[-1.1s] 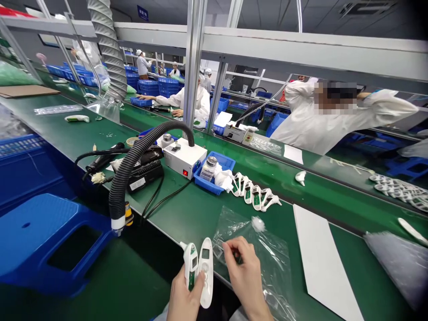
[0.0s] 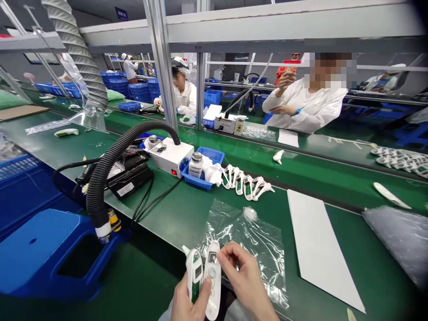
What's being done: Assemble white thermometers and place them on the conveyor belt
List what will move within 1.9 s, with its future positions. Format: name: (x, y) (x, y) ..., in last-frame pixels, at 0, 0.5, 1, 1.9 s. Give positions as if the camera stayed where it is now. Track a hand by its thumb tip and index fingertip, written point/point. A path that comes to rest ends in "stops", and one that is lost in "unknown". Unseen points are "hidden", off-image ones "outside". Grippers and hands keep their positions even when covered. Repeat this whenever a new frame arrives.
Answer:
white thermometer body with green circuit board: (195, 275) (197, 278) (153, 279) (84, 282)
white thermometer front cover: (213, 279) (216, 283) (171, 269) (100, 268)
left hand: (208, 274)/(209, 280) (214, 278)/(212, 284) (146, 282)/(158, 269) (73, 269)/(98, 267)
right hand: (219, 251)/(224, 266) (220, 260)/(230, 271) (165, 264)/(165, 272) (100, 248)/(99, 265)

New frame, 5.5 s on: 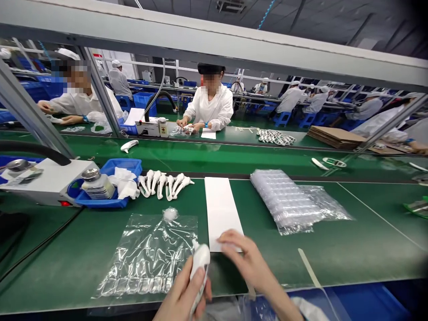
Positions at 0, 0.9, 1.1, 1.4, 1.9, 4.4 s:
white thermometer body with green circuit board: hidden (209, 245) (181, 283) (157, 301) (149, 312) (167, 156)
right hand: (221, 249)/(215, 248) (235, 228)/(237, 239) (194, 261)/(195, 277) (181, 265)/(180, 282) (175, 269)/(174, 286) (159, 258)/(176, 253)

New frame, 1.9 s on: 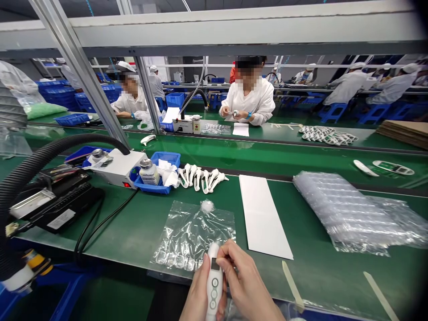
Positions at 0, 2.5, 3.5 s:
white thermometer body with green circuit board: (214, 283) (190, 145) (190, 145)
white thermometer with green circuit board: hidden (218, 246) (208, 280)
left hand: (206, 253)/(225, 282) (195, 252)/(198, 240) unknown
right hand: (222, 254)/(221, 270) (207, 242)/(219, 241) (209, 283)/(212, 297)

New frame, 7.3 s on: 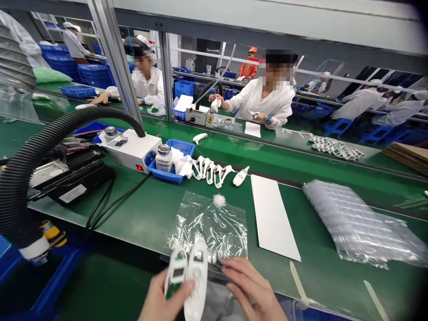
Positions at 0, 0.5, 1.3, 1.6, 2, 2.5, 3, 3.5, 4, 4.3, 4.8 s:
white thermometer body with green circuit board: (175, 273) (182, 203) (185, 225) (205, 269) (205, 270) (205, 270) (206, 271) (206, 277) (206, 278) (202, 283) (106, 290)
white thermometer front cover: (197, 278) (203, 211) (217, 234) (232, 278) (232, 277) (230, 277) (231, 278) (231, 284) (230, 285) (224, 289) (128, 286)
clear plastic bag of lenses: (209, 228) (210, 238) (216, 236) (204, 233) (205, 233) (205, 227) stops
small clear display lens: hidden hidden hidden hidden hidden (237, 260) (256, 264) (229, 261) hidden hidden hidden
left hand: (191, 266)/(187, 262) (199, 211)/(194, 209) (210, 235)/(203, 232) (230, 275)/(225, 274) (229, 274)/(224, 273) (229, 273)/(223, 273) (230, 274)/(224, 276) (228, 280)/(221, 290) (228, 280)/(222, 286) (223, 281)/(219, 284) (87, 284)/(124, 269)
right hand: (228, 285)/(217, 273) (213, 293)/(199, 272) (251, 270)/(244, 266) (245, 263)/(243, 271) (245, 263)/(245, 272) (243, 260)/(241, 268) (261, 262)/(260, 270) (236, 256)/(236, 269) (232, 263)/(239, 273) (225, 263)/(235, 273) (144, 266)/(145, 262)

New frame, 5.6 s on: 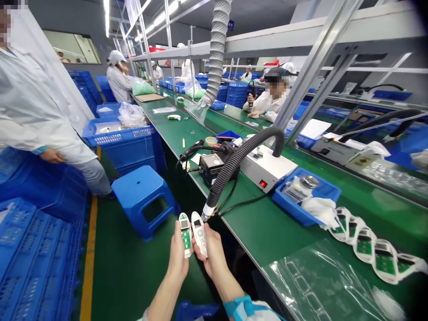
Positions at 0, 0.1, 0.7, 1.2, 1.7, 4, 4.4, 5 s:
white thermometer body with green circuit board: (185, 235) (182, 234) (204, 262) (229, 290) (237, 299) hidden hidden outside
white thermometer front cover: (199, 235) (196, 233) (238, 288) outside outside hidden hidden hidden
left hand: (182, 220)/(192, 228) (178, 219)/(189, 225) (202, 242)/(213, 250) (228, 267)/(237, 273) (237, 275)/(243, 279) unknown
right hand: (203, 220)/(195, 234) (199, 218)/(191, 231) (249, 278)/(227, 281) (274, 318)/(249, 315) outside unknown

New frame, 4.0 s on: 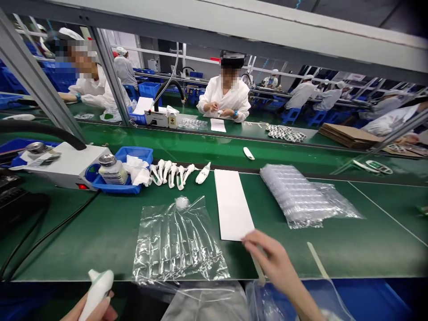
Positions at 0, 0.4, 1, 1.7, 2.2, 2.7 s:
white thermometer body with green circuit board: hidden hidden (220, 227) (203, 271) (202, 275) (203, 275)
right hand: (245, 248)/(241, 251) (252, 225)/(250, 226) (251, 221)/(254, 225) (213, 254)/(215, 269) (206, 252)/(208, 267) (206, 251)/(208, 266)

